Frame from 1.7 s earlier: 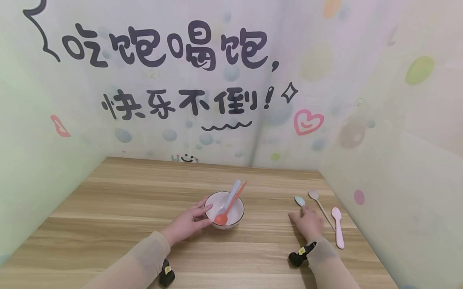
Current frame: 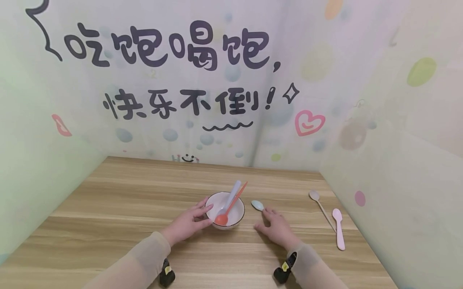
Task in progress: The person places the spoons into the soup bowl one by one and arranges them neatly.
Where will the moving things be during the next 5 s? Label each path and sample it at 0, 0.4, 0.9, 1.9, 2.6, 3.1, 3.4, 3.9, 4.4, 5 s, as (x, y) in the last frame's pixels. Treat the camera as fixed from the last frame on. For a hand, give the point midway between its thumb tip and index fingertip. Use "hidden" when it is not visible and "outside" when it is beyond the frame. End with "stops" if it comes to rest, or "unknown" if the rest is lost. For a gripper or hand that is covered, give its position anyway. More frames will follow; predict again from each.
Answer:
mint green plastic spoon: (263, 210) (260, 212) (260, 216) (262, 218) (261, 219) (264, 217) stops
right hand: (258, 216) (255, 221) (257, 221) (262, 221) (261, 223) (265, 218) stops

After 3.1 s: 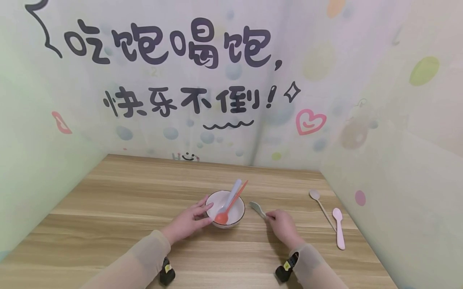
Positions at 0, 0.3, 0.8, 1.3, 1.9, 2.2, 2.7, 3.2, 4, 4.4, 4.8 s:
mint green plastic spoon: (264, 216) (266, 215) (266, 215) (266, 214) (267, 214) (267, 214) (267, 214) (267, 214) (267, 209) (268, 206) (269, 203)
right hand: (265, 217) (267, 215) (267, 215) (266, 215) (266, 217) (266, 217) (265, 217) (265, 217) (267, 214) (268, 211) (268, 207)

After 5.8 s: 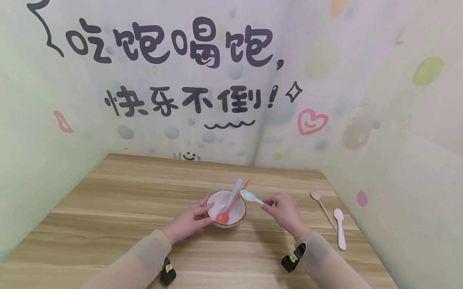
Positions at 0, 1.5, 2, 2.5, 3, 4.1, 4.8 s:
mint green plastic spoon: (258, 201) (239, 209) (235, 210) (234, 211) (231, 211) (232, 204) (233, 203)
right hand: (260, 205) (243, 210) (240, 210) (240, 211) (235, 209) (237, 206) (254, 195)

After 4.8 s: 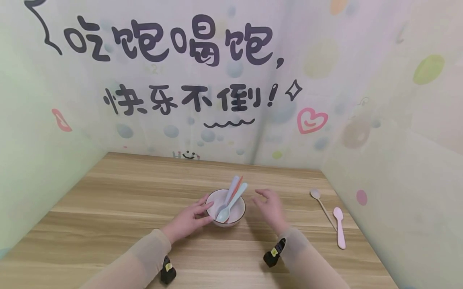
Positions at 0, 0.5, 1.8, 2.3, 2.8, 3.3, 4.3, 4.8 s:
thin-handled beige spoon: (323, 208) (323, 208) (323, 204) (324, 207) (322, 208) (319, 208) (315, 205) (307, 204)
right hand: (253, 194) (282, 191) (322, 204) (323, 209) (323, 210) (319, 210) (314, 208) (306, 206)

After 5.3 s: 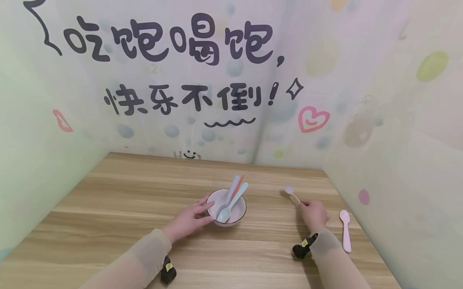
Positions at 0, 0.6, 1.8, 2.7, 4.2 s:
thin-handled beige spoon: (298, 200) (287, 193) (263, 189) (250, 196) (238, 209)
right hand: (299, 203) (288, 196) (267, 193) (256, 200) (243, 210)

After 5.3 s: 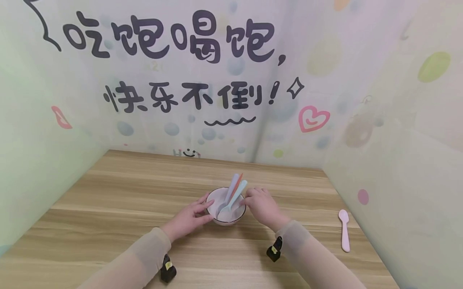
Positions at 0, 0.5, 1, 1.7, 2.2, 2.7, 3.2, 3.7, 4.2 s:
right hand: (243, 205) (244, 203) (250, 201) (268, 202) (280, 203) (293, 203) (309, 203) (330, 208) (343, 217)

